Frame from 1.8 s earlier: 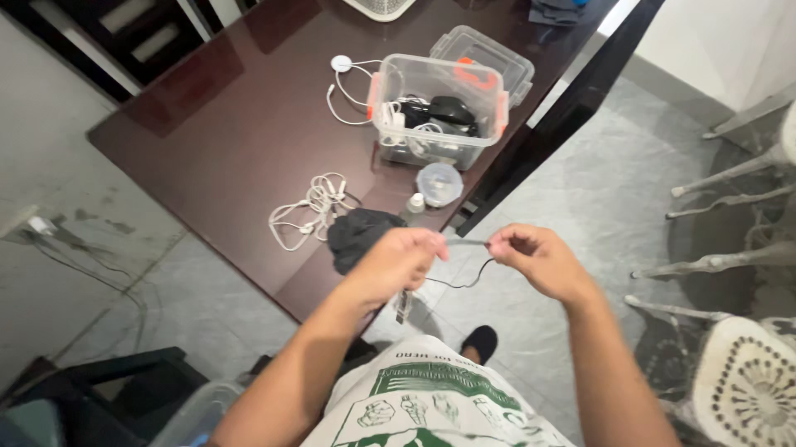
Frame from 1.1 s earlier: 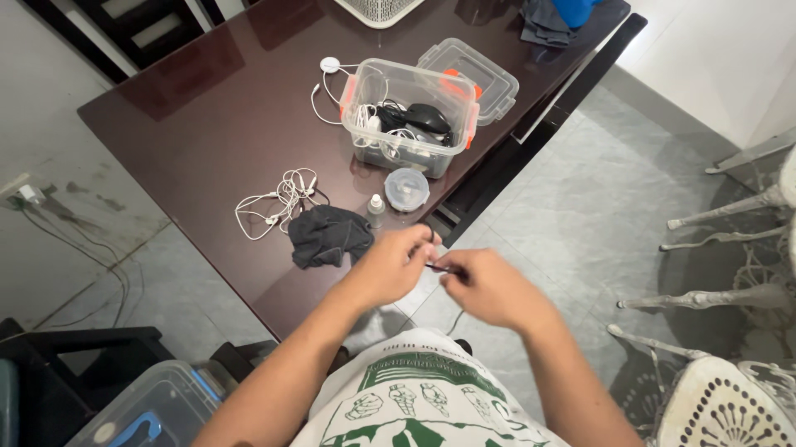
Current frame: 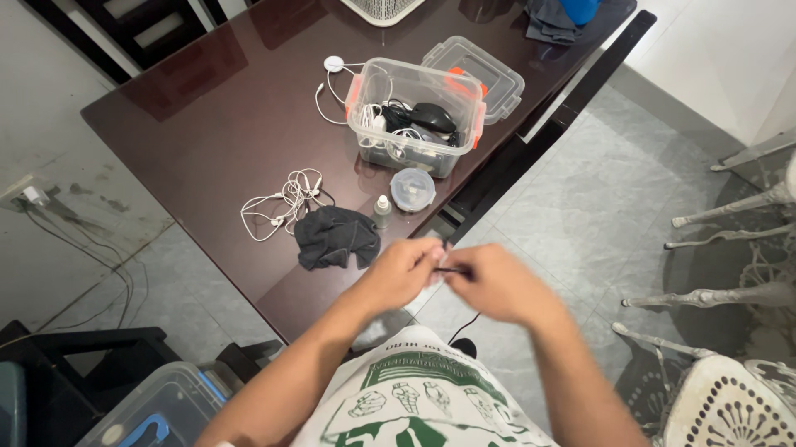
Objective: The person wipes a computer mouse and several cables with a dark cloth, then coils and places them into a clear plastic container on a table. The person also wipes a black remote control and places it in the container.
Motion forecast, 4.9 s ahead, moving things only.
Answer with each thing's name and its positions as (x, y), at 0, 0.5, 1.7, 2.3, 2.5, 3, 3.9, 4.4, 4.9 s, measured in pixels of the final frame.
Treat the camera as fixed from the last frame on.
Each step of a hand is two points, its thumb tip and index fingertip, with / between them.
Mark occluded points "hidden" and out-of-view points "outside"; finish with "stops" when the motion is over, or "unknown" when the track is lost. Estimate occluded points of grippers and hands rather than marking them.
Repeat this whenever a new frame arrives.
long black USB cable: (448, 267) (437, 240) (461, 261) (431, 206) (437, 217) (449, 250) (423, 220) (425, 219) (439, 221)
left hand: (442, 253)/(439, 269) (422, 223)/(446, 226) (459, 253)/(472, 267) (440, 219)/(451, 222) (442, 240)/(440, 238) (432, 232)/(448, 257) (402, 209)/(420, 215) (404, 208)/(418, 216) (419, 217)/(427, 232)
right hand: (445, 275)/(440, 268) (443, 250)/(433, 256) (482, 246)/(485, 242) (431, 265)/(430, 268) (434, 279)/(431, 276) (466, 240)/(459, 245) (449, 248)/(444, 238) (430, 254)/(428, 238) (434, 240)/(436, 229)

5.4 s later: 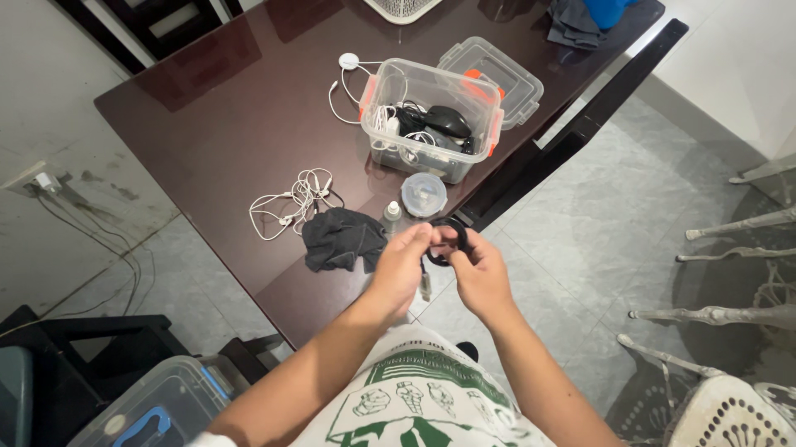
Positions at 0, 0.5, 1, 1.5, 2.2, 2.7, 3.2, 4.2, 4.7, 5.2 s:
long black USB cable: (448, 238) (427, 227) (415, 186) (429, 141) (422, 173) (415, 165) hidden hidden hidden hidden
dark gray cloth: (342, 238) (342, 238) (342, 238) (342, 238) (342, 238) (342, 238) (342, 238) (338, 253) stops
tangled white cable: (295, 202) (295, 202) (295, 202) (295, 202) (295, 202) (295, 202) (295, 202) (295, 202) (297, 219) (274, 222)
short black cable: (340, 197) (340, 197) (340, 197) (340, 197) (340, 197) (340, 197) (340, 197) (340, 197) (299, 205) (264, 189)
left hand: (426, 227)/(438, 243) (401, 209)/(414, 221) (388, 182)/(404, 189) (416, 136)/(415, 116) (408, 168)/(402, 162) (409, 146)/(399, 140) (299, 166)/(298, 169) (305, 214)/(300, 215) (281, 199)/(284, 198) (246, 188)/(244, 187)
right hand: (448, 249)/(443, 234) (447, 258)/(437, 254) (429, 213)/(425, 206) (450, 149)/(446, 150) (432, 173)/(442, 169) (428, 146)/(431, 149) (371, 158)/(371, 161) (341, 271)/(341, 258) (313, 225)/(321, 212) (319, 273)/(327, 251)

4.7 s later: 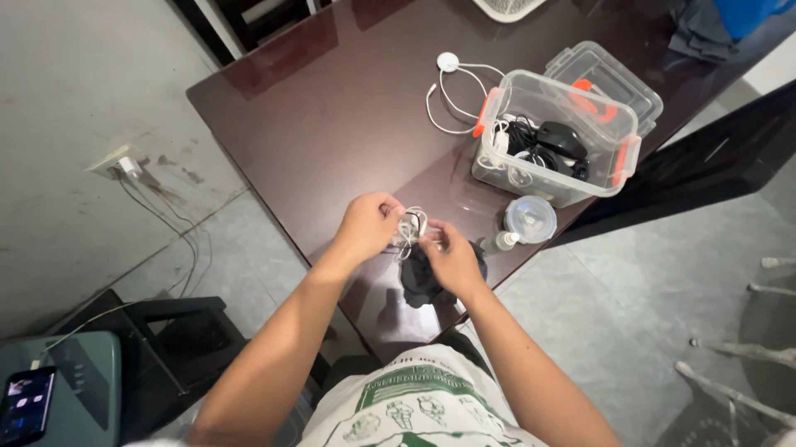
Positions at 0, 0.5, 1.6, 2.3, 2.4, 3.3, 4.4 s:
dark gray cloth: (435, 273) (437, 272) (431, 276) (430, 280) (432, 279) (509, 272) (648, 392)
tangled white cable: (407, 231) (388, 234) (386, 248) (387, 234) stops
short black cable: (415, 219) (395, 205) (403, 214) (365, 175) (370, 179) (462, 303) (617, 371)
left hand: (398, 212)/(400, 210) (379, 203)/(375, 201) (386, 207)/(381, 203) (333, 162)/(327, 164) (342, 168)/(335, 169) (502, 261)/(502, 248) (649, 414)/(640, 408)
right hand: (422, 239)/(427, 224) (419, 287)/(428, 265) (415, 252)/(427, 226) (422, 262)/(422, 254) (426, 258)/(426, 250) (526, 285)/(515, 240) (669, 388)/(659, 368)

